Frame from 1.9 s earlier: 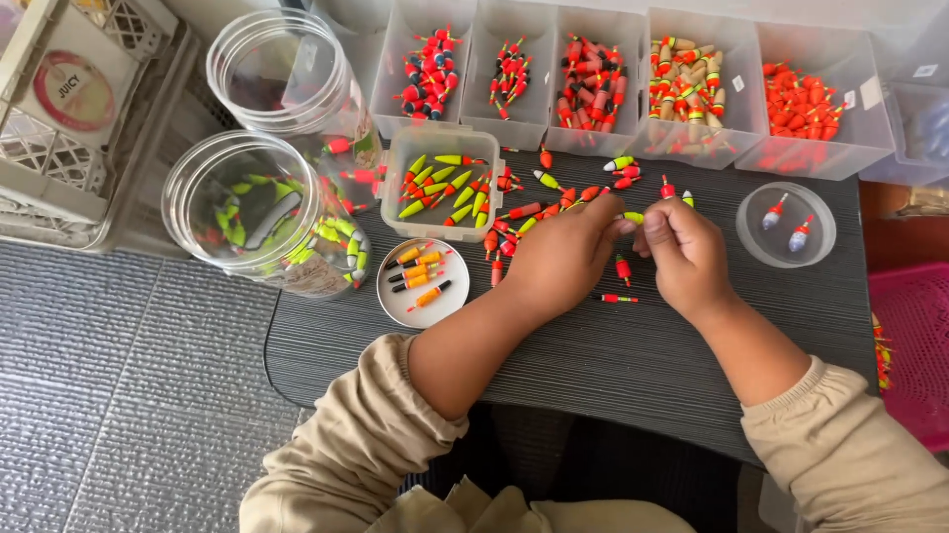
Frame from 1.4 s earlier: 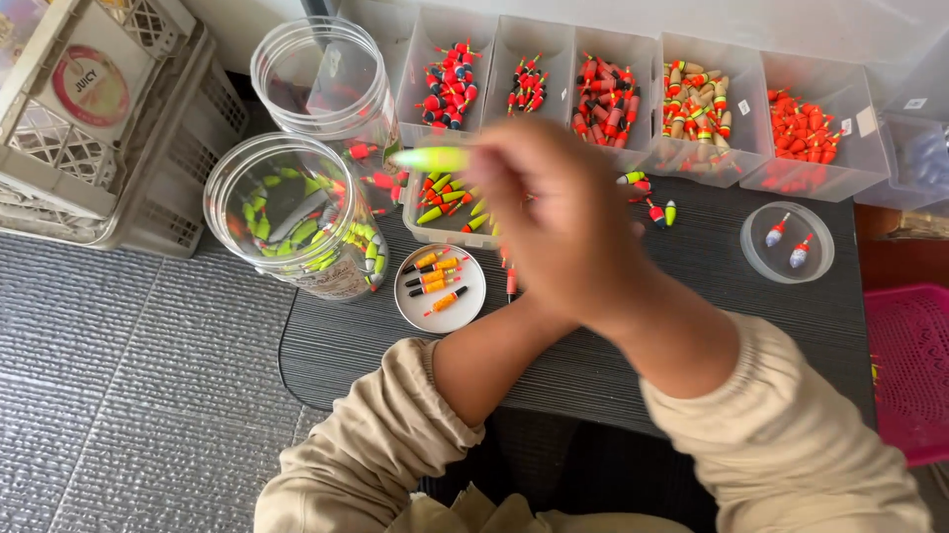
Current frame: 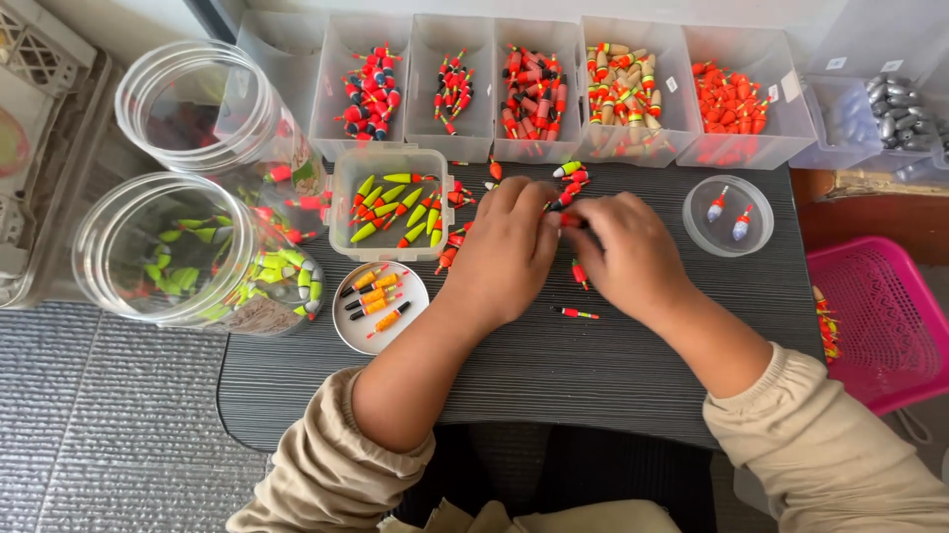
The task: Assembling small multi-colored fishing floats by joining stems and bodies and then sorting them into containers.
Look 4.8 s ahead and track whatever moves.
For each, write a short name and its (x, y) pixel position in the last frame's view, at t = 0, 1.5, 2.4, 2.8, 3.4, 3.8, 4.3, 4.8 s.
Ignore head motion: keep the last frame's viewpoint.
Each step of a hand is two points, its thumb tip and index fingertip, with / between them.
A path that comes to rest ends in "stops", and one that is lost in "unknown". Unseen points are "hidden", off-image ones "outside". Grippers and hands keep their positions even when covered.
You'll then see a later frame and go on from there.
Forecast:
long red-brown float with black tip: (562, 219) (590, 220) hidden hidden hidden hidden hidden hidden
red and navy float: hidden hidden (565, 202) (560, 200) (586, 232) (592, 234) stops
left hand: (552, 214)/(555, 196) (563, 217)/(568, 237) (525, 184)/(504, 142) (535, 189)/(527, 149) (582, 230)/(579, 239) (575, 229)/(576, 249) (580, 227)/(585, 237) (582, 230)/(585, 231)
right hand: (574, 233)/(573, 215) (599, 225)/(602, 207) (573, 122)/(582, 155) (572, 210)/(571, 195) (598, 231)/(590, 213) (611, 223)/(602, 210) stops

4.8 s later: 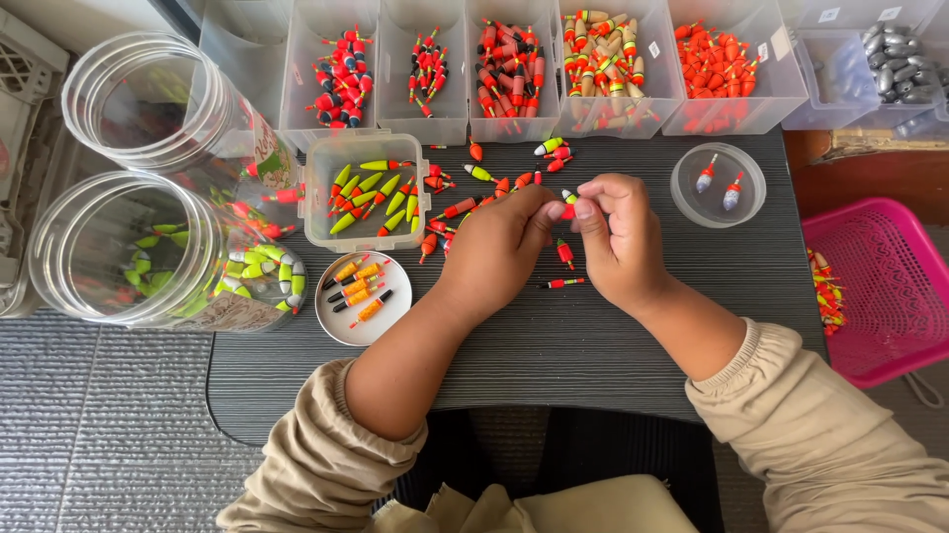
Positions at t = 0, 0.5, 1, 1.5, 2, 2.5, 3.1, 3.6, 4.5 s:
red and navy float: (566, 212) (564, 207) (344, 46) hidden hidden hidden hidden hidden hidden
red and navy float: (559, 152) (559, 152) (559, 152) (550, 182) (551, 200) (551, 209) (555, 204) (555, 205) hidden
left hand: (555, 210)/(561, 211) (555, 217)/(553, 197) (380, 95)/(363, 84) (526, 204)/(520, 187) (534, 216)/(530, 225) (540, 216)/(538, 239) (533, 209)/(539, 241) (534, 209)/(540, 241) (408, 94)/(391, 118)
right hand: (584, 200)/(582, 189) (588, 198)/(580, 183) (585, 163)/(568, 138) (556, 188)/(551, 169) (563, 189)/(549, 198) (561, 200)/(549, 208) (561, 210)/(554, 196) (553, 213)/(552, 203) (511, 190)/(512, 185)

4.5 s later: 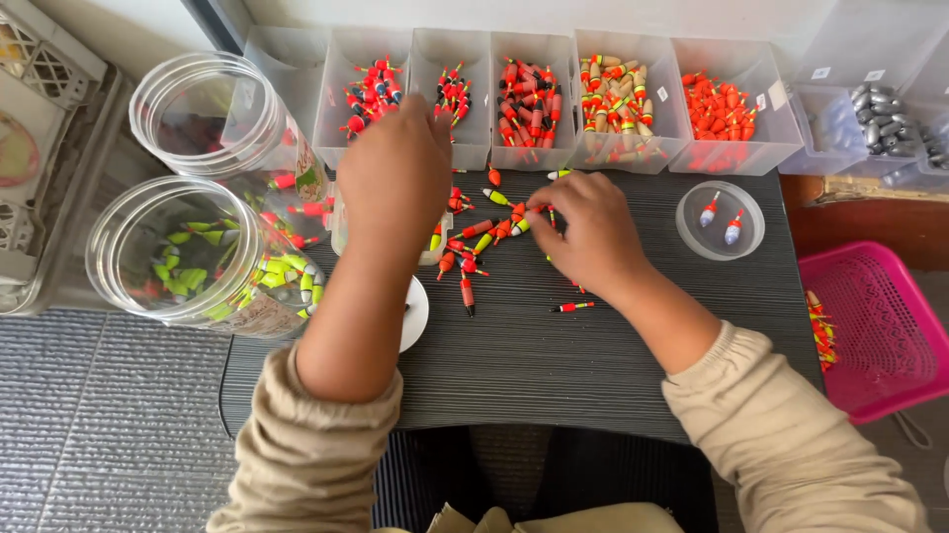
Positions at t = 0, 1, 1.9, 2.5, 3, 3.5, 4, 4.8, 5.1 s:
yellow float with red collar: (522, 225) (574, 235) (573, 233) (580, 235) (579, 236) (180, 250) hidden hidden hidden
slim red and black float: (556, 205) (556, 205) (556, 205) (556, 205) (556, 205) (556, 205) (560, 201) (576, 199) (577, 202)
left hand: (441, 120)/(422, 141) (565, 242)/(565, 237) (560, 232)/(560, 233) (565, 241)/(570, 231) (568, 246)/(566, 236) (175, 258)/(155, 274) (535, 243)/(523, 206) (564, 202)/(565, 205) (562, 193)/(565, 209)
right hand: (531, 214)/(532, 209) (587, 225)/(583, 241) (597, 225)/(588, 249) (606, 223)/(595, 248) (607, 223)/(586, 242) (546, 222)/(567, 222) (564, 211)/(570, 212) (577, 201)/(576, 213) (580, 201)/(579, 217)

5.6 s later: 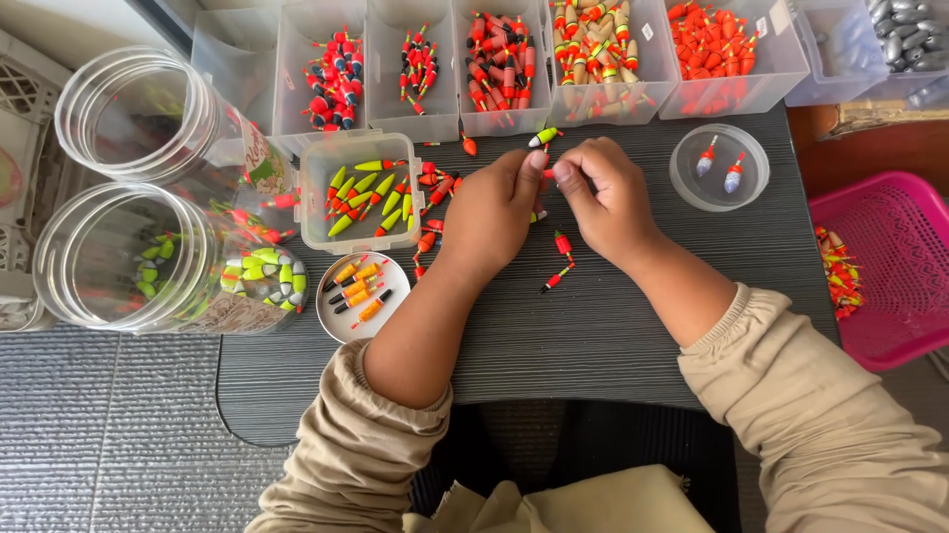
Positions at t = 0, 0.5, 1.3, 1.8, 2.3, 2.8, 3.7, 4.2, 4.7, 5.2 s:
orange oval float: (511, 170) (511, 170) (511, 170) (511, 170) (530, 171) (549, 172) (555, 169) stops
yellow float with white tip: (566, 191) (566, 191) (566, 191) (552, 164) (537, 134) (569, 131) stops
left hand: (538, 155)/(542, 188) (537, 152)/(548, 175) (504, 136)/(502, 117) (388, 134)/(353, 109) (495, 138)/(472, 106) (540, 156)/(540, 169) (555, 167)/(551, 164) (566, 176)/(559, 160) (552, 169)/(557, 163) (553, 166)/(557, 163)
right hand: (561, 160)/(561, 181) (569, 158)/(561, 182) (562, 119)/(554, 146) (492, 95)/(488, 109) (523, 174)/(529, 171) (564, 173)/(564, 171) (581, 154)/(572, 177) stops

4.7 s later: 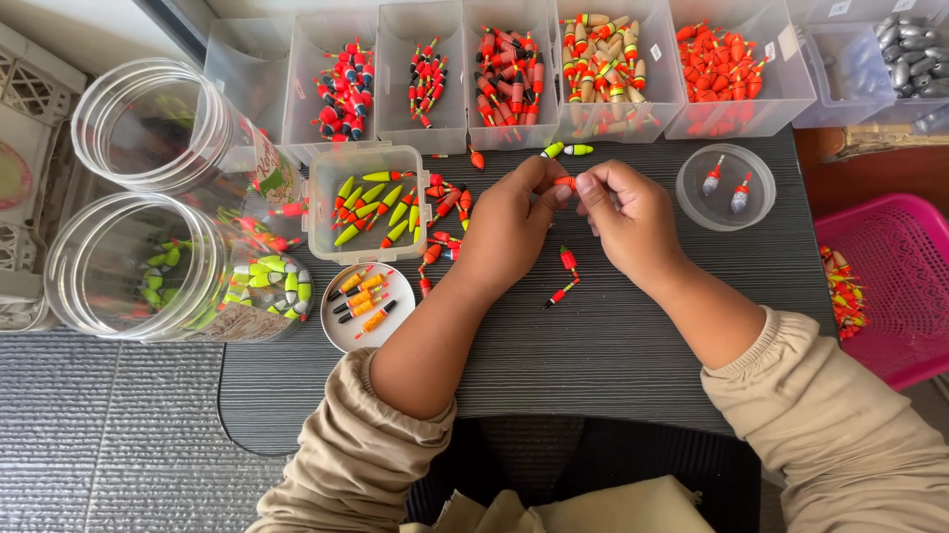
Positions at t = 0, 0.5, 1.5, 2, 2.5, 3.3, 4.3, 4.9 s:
orange oval float: hidden hidden (552, 183) (569, 185) (570, 188) (583, 191) hidden hidden
left hand: (560, 187)/(566, 180) (561, 184)/(566, 180) (540, 198)/(550, 174) (568, 189)/(569, 179) (576, 196)/(573, 184) (573, 188)/(572, 193) (498, 147)/(516, 137) (550, 167)/(558, 163)
right hand: (587, 175)/(580, 194) (589, 175)/(579, 189) (577, 189)/(575, 165) (589, 181)/(598, 200) (596, 177)/(597, 206) (599, 177)/(595, 205) (786, 80)/(785, 59) (571, 248)/(578, 239)

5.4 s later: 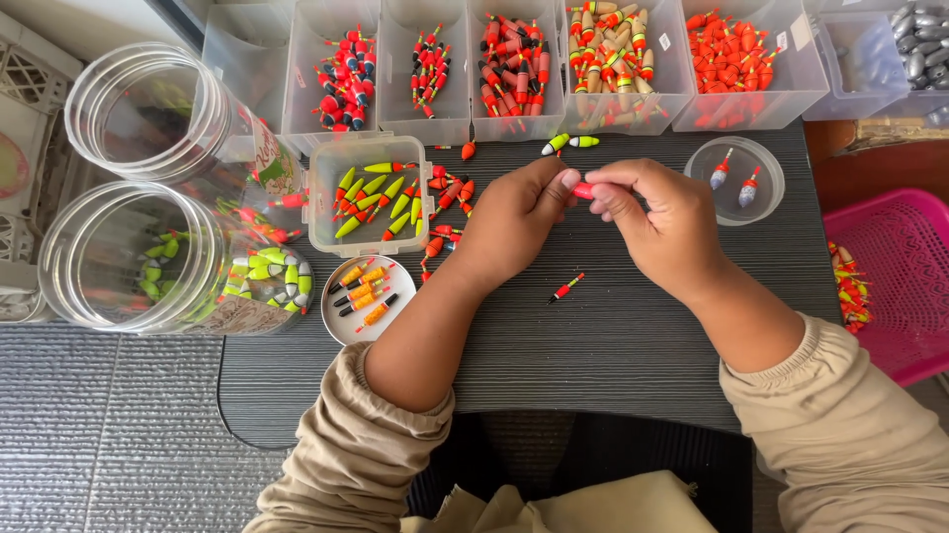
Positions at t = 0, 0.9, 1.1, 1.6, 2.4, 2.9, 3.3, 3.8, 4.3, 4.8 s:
red float with dark green tip: (584, 190) (595, 186) (598, 192) (599, 187) (95, 86) hidden hidden hidden hidden hidden
left hand: (567, 174)/(573, 201) (593, 190)/(588, 173) (584, 189)/(586, 191) (584, 187)/(586, 182) (113, 108)/(66, 88) (476, 179)/(453, 135) (572, 210)/(567, 224) (547, 196)/(559, 226) (560, 206)/(560, 213) (560, 216)/(554, 208)
right hand: (592, 186)/(589, 181) (621, 169)/(616, 154) (614, 173)/(611, 158) (617, 169)/(619, 154) (544, 225)/(537, 221) (496, 246)/(497, 241) (583, 217)/(580, 220) (581, 207)/(571, 228) (587, 201)/(578, 221) (582, 200)/(575, 220)

